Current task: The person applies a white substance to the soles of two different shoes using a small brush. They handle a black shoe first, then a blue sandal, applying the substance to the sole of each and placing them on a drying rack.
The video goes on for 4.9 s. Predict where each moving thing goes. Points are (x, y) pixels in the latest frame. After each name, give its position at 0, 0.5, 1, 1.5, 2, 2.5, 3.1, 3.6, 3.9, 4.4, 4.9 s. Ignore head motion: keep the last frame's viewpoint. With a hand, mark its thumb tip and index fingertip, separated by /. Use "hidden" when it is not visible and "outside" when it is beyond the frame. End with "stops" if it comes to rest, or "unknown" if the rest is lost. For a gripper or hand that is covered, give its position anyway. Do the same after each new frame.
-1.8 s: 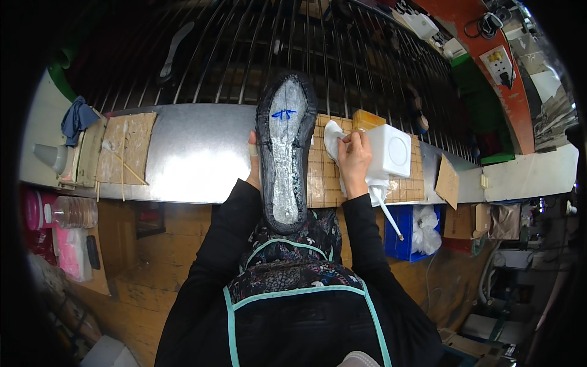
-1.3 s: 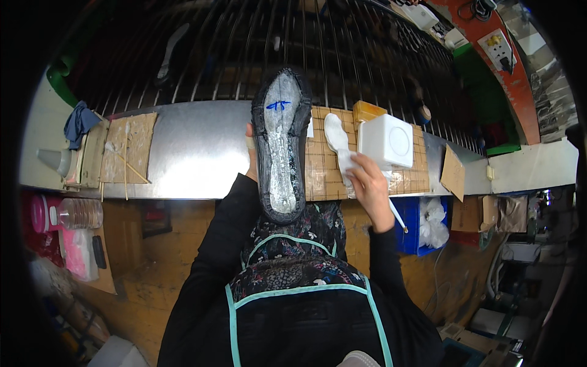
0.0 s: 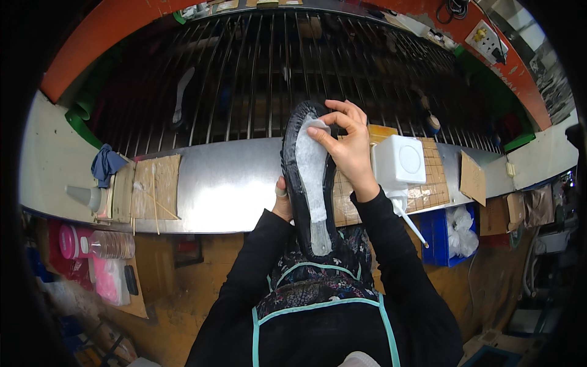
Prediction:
black shoe: (310, 179) (318, 184) (317, 185) (312, 183) (312, 180) (311, 179) (311, 181) (310, 183) (295, 178) (303, 87) (309, 89)
white sole filler pad: (313, 167) (323, 172) (323, 175) (314, 163) (315, 163) (313, 160) (314, 165) (314, 165) (293, 158) hidden hidden
white sole filler pad: hidden hidden (354, 167) (354, 167) (354, 167) (354, 167) (354, 167) (354, 167) (354, 167) (347, 165) (379, 263)
left hand: (274, 177)/(312, 157) (286, 186)/(321, 160) (285, 185)/(317, 161) (279, 172)/(316, 151) (278, 168)/(315, 152) (276, 166)/(314, 152) (282, 172)/(315, 151) (281, 174)/(309, 148) (263, 163)/(302, 157) (294, 84)/(317, 86) (296, 89)/(317, 94)
right hand: (310, 132)/(318, 125) (327, 143)/(338, 134) (320, 132)/(340, 99) (326, 192)/(330, 181) (320, 212)/(330, 210) (322, 245)/(322, 215) (313, 160)/(327, 125) (323, 172)/(325, 144) (367, 195)/(354, 198) (343, 195)/(348, 183) (388, 272)/(383, 263)

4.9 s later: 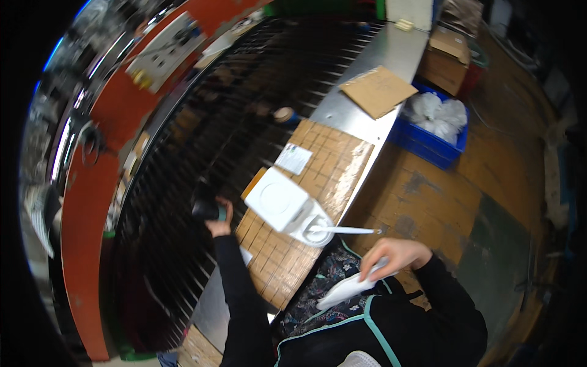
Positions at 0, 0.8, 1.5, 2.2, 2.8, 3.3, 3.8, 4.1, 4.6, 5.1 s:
black shoe: (206, 199) (204, 219) (201, 199) (187, 226) stops
white sole filler pad: (350, 286) (456, 110) hidden hidden hidden hidden hidden hidden hidden hidden
blue sandal with black straps: (280, 115) (280, 115) (280, 115) (280, 115) (271, 111) (199, 229) (275, 330) (252, 346) (232, 331) (229, 331)
small white glue brush: (347, 230) (347, 230) (347, 230) (347, 230) (347, 230) (347, 230) (321, 231) (339, 215) (331, 217) (345, 215)
left hand: (201, 210)/(214, 196) (207, 226)/(215, 220) (201, 215)/(207, 207) (231, 259)/(250, 241) (250, 269)/(265, 248) (259, 296)/(275, 250) (291, 351)/(278, 300) outside/(232, 327) (240, 358)/(209, 325) (251, 334)/(204, 321)
right hand: (372, 278)/(361, 276) (444, 119)/(449, 113) (424, 252)/(420, 258) (330, 101)/(331, 99) (277, 120)/(275, 101) (260, 235)/(226, 164) (329, 254)/(320, 235) (345, 218)/(337, 213) (340, 217)/(338, 215) (347, 211)/(352, 216)

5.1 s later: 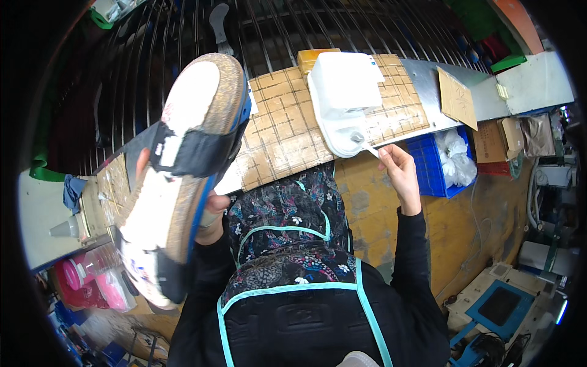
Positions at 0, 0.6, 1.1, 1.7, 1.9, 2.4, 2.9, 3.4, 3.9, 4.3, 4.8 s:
blue sandal with black straps: (186, 179) (261, 159) (241, 168) (242, 172) (243, 170) (245, 168) (245, 166) (249, 168) (246, 168) (247, 166) (239, 165)
small white glue brush: (371, 150) (334, 151) (280, 136) (283, 120) (287, 119) (293, 126) (298, 138) (304, 125) (301, 141) (294, 131) (294, 145)
left hand: (220, 200)/(161, 146) (252, 141)/(233, 129) (248, 160)/(233, 160) (246, 165)/(231, 167) (246, 164)/(231, 164) (248, 156)/(236, 154) (251, 154)/(238, 147) (254, 156)/(244, 150) (251, 154)/(241, 148) (253, 153)/(240, 145) (247, 153)/(228, 144)
right hand: (381, 148)/(378, 156) (340, 162)/(344, 147) (291, 153)/(286, 133) (294, 130)/(287, 112) (300, 129)/(293, 110) (309, 135)/(300, 119) (313, 141)/(302, 126) (322, 134)/(310, 118) (319, 147)/(307, 133) (325, 142)/(306, 125) (311, 151)/(298, 138)

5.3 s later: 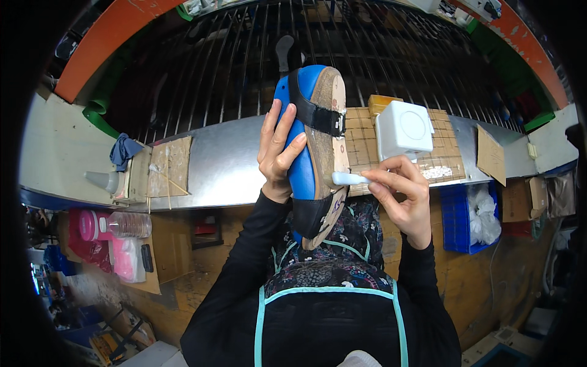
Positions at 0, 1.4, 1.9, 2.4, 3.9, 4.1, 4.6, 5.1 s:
blue sandal with black straps: (315, 154) (305, 136) (304, 138) (307, 133) (314, 137) (319, 142) (319, 135) (312, 129)
small white glue brush: (360, 179) (356, 189) (357, 158) (360, 174) (351, 165) (353, 150) (358, 147) (358, 144)
left hand: (321, 144)/(306, 136) (317, 126)/(284, 112) (314, 128)/(289, 114) (317, 122)/(293, 102) (309, 129)/(293, 106) (318, 132)/(305, 114) (314, 127)/(300, 108) (300, 123)/(287, 101)
right hand: (370, 186)/(365, 173) (363, 196)/(360, 183) (366, 170)/(365, 155) (365, 181)/(364, 168) (356, 171)/(350, 159) (360, 156)/(353, 143) (363, 154)/(359, 141) (362, 152)/(360, 141)

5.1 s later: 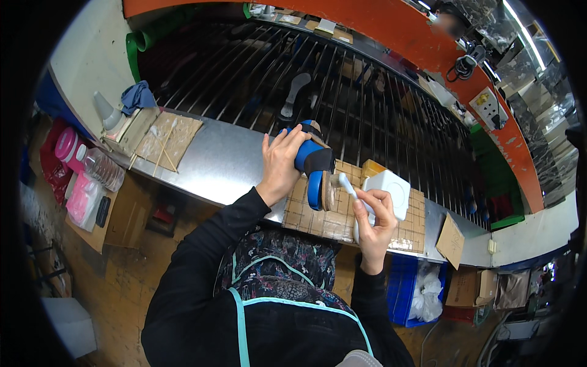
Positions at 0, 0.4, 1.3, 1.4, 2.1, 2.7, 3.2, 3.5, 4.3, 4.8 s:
blue sandal with black straps: (316, 167) (323, 174) (325, 197) (323, 202) (316, 224) (317, 229) (310, 236) (295, 202) (281, 191) (322, 207)
small white glue brush: (353, 192) (355, 193) (353, 193) (350, 198) (348, 210) (345, 205) (339, 220) (385, 248) (373, 251) (356, 221)
left hand: (307, 158)/(306, 135) (317, 171)/(315, 148) (307, 238)/(326, 217) (306, 245)/(327, 225) (301, 262)/(321, 243) (303, 265)/(316, 245) (299, 269)/(325, 246) (276, 230)/(299, 188) (253, 158)/(302, 186) (312, 193)/(323, 198)
right hand: (354, 200)/(356, 190) (354, 200)/(357, 188) (354, 200)/(356, 188) (351, 204)/(352, 193) (349, 213)/(348, 203) (346, 209)/(345, 200) (343, 225)/(344, 214) (388, 253)/(391, 249) (377, 252)/(372, 255) (356, 228)/(364, 217)

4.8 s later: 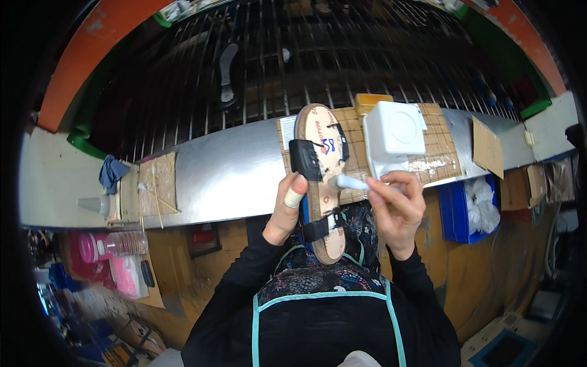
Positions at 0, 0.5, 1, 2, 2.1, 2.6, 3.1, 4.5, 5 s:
blue sandal with black straps: (320, 182) (302, 187) (302, 187) (305, 195) (304, 195) (297, 187) (297, 178) (300, 177) (285, 176)
small white glue brush: (363, 185) (324, 162) (328, 161) (329, 188) (328, 184) (324, 185) (331, 199) (339, 215) (340, 220)
left hand: (297, 178)/(322, 166) (296, 192)/(299, 171) (292, 188)/(302, 173) (274, 175)/(307, 168) (276, 178)/(304, 174) (274, 169)/(296, 179) (274, 162)/(292, 159) (278, 152)/(300, 155) (260, 150)/(284, 154)
right hand: (367, 193)/(370, 178) (335, 174)/(333, 159) (339, 165)/(334, 155) (338, 199)/(337, 186) (337, 195)/(336, 182) (330, 194)/(329, 182) (342, 202)/(337, 192) (347, 213)/(343, 203) (347, 223)/(343, 213)

